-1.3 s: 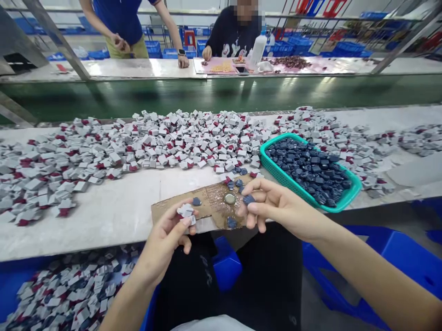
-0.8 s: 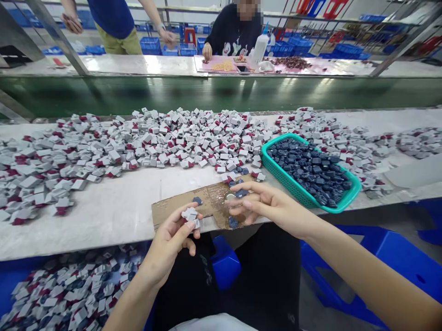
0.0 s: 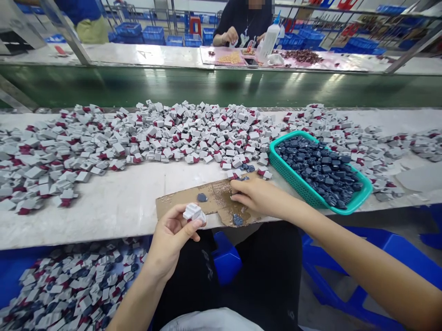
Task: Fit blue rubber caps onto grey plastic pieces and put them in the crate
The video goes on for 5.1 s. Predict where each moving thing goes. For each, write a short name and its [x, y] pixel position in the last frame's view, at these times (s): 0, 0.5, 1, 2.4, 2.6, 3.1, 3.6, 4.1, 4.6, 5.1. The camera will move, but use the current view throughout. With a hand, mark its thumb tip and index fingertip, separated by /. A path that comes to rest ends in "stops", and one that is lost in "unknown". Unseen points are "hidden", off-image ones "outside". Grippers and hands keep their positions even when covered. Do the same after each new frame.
grey plastic piece: [195, 213] [205, 220] [206, 220] hidden hidden hidden hidden hidden hidden hidden
blue rubber cap: [235, 201] [225, 208] [218, 222] hidden hidden hidden hidden hidden hidden hidden
grey plastic piece: hidden hidden hidden hidden hidden [133, 182] [170, 190] [165, 199] [174, 198] [177, 201]
blue rubber cap: hidden hidden hidden hidden hidden [320, 160] [257, 191] [246, 185] [240, 189] [238, 189]
left hand: [205, 217]/[199, 206] [216, 227]/[206, 216] [219, 227]/[208, 221] [68, 265]/[59, 248] [123, 181]/[118, 167] [130, 165]/[138, 174] [178, 195]/[173, 185] [163, 203]/[165, 195] [183, 201]/[176, 186] [187, 205]/[183, 194]
right hand: [234, 194]/[238, 197] [225, 206]/[233, 206] [215, 220]/[228, 224] unknown

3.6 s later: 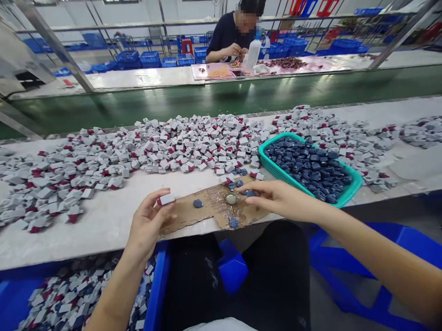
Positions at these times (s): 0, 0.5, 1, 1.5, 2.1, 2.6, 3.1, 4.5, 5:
grey plastic piece: [166, 199] [161, 207] [170, 206] [173, 208] [189, 216] [189, 223] [197, 227] hidden hidden
blue rubber cap: [248, 193] [237, 189] [233, 193] [232, 192] [221, 201] [207, 212] [207, 223] hidden hidden
left hand: [174, 203]/[169, 194] [160, 211]/[162, 203] [178, 208]/[171, 195] [182, 211]/[178, 202] [198, 221]/[192, 207] [200, 228]/[193, 214] [204, 233]/[201, 218] unknown
right hand: [247, 199]/[240, 192] [233, 195]/[228, 190] [233, 197]/[227, 193] [237, 196]/[233, 195] [240, 201]/[232, 202] [214, 215]/[208, 213] [215, 225]/[222, 230] [307, 170]/[310, 160] [306, 174]/[301, 169]

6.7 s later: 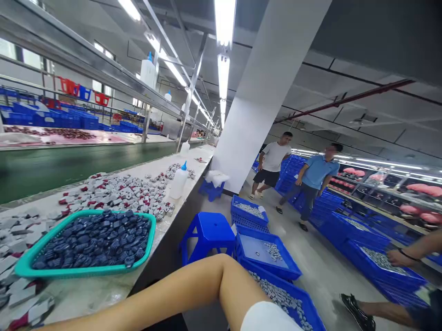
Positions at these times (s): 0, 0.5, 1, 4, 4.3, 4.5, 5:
blue rubber cap: hidden hidden hidden hidden hidden [55, 310] outside

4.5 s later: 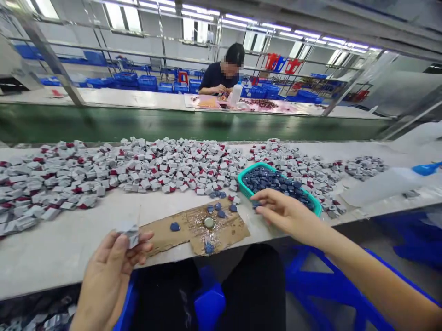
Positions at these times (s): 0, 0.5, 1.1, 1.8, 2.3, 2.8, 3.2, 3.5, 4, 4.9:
grey plastic piece: [128, 234] [181, 245] [166, 249] [172, 253] [179, 256] hidden hidden hidden hidden hidden
blue rubber cap: [256, 204] [217, 218] [199, 227] [182, 250] [182, 267] hidden hidden hidden hidden hidden
grey plastic piece: [235, 200] [235, 200] [235, 200] [235, 200] [235, 200] [235, 200] [235, 200] [231, 197] [224, 192] [158, 233]
blue rubber cap: hidden hidden hidden hidden hidden hidden hidden hidden [259, 201] [206, 221]
left hand: [135, 232]/[132, 239] [181, 246]/[185, 242] [174, 253]/[173, 246] [180, 258]/[178, 241] [169, 243]/[184, 253] [144, 237]/[146, 227] [193, 218]/[196, 208] [238, 200]/[234, 194] [230, 195]/[231, 187] [160, 237]/[163, 225]
right hand: [257, 207]/[251, 200] [216, 222]/[214, 220] [198, 233]/[201, 229] [181, 259]/[181, 252] [188, 201]/[172, 218] [265, 195]/[267, 184] [272, 199]/[270, 196] [277, 196]/[274, 192] [257, 206]/[253, 200] [211, 224]/[212, 227]

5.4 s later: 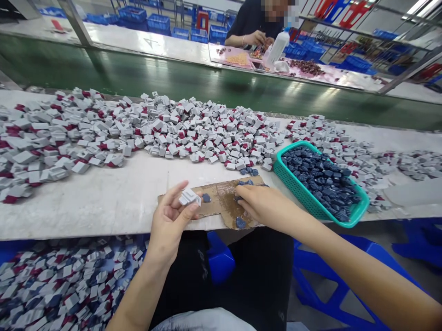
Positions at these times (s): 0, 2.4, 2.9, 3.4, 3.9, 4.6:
grey plastic piece: hidden hidden hidden [176, 171] [152, 183] [166, 188]
blue rubber cap: hidden [327, 179] hidden hidden hidden [247, 195]
left hand: [199, 202]/[187, 184] [212, 158]/[214, 154] [212, 165]/[209, 151] [185, 184]/[183, 172] [152, 183]/[151, 169] [174, 195]/[166, 182]
right hand: [242, 200]/[244, 201] [329, 179]/[313, 177] unknown

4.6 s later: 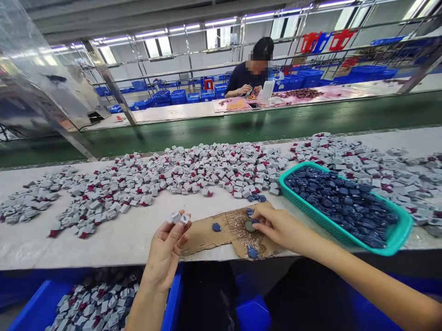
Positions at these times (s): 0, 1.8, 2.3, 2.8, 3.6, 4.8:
grey plastic piece: hidden hidden [164, 203] [217, 214] [214, 226] hidden
blue rubber cap: hidden hidden [286, 207] [250, 222] [231, 224] hidden
left hand: [184, 223]/[180, 213] [148, 202]/[147, 195] [163, 202]/[173, 196] [222, 217]/[220, 209] [222, 232]/[220, 227] [131, 208]/[128, 204]

